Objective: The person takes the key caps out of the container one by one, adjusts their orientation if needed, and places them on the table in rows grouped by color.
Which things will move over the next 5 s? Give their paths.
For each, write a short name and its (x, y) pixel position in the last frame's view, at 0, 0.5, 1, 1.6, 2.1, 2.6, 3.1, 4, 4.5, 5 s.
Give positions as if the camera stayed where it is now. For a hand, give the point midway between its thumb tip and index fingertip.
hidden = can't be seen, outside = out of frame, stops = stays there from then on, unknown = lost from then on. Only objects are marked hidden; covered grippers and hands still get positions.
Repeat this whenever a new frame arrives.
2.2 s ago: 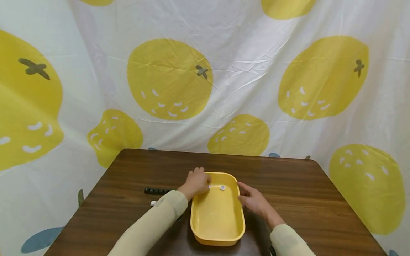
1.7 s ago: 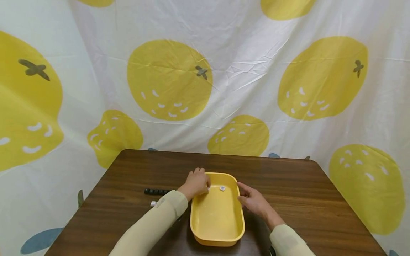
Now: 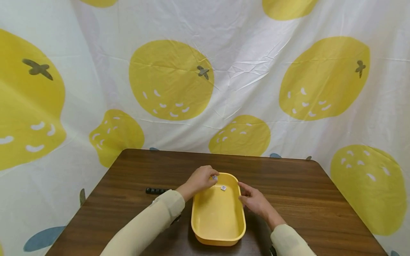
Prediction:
white key cap: (215, 178) (211, 176) (202, 175) (187, 176) (168, 180) (150, 192) (150, 201) stops
left hand: (219, 175) (215, 175) (207, 172) (192, 174) (173, 177) (156, 190) (156, 199) (155, 194) (173, 176) (211, 175)

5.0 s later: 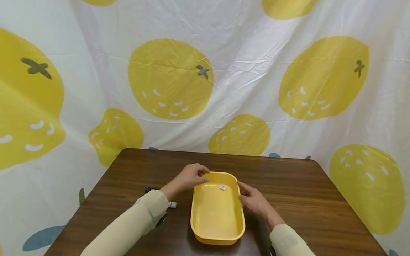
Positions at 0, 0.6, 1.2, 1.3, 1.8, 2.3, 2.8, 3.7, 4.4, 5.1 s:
white key cap: (222, 187) (222, 189) (222, 190) (222, 191) (222, 190) (219, 187) (217, 185) (198, 176) (173, 178) (142, 194)
left hand: (211, 174) (226, 183) (223, 187) (224, 187) (223, 188) (221, 185) (220, 182) (203, 174) (179, 176) (149, 192)

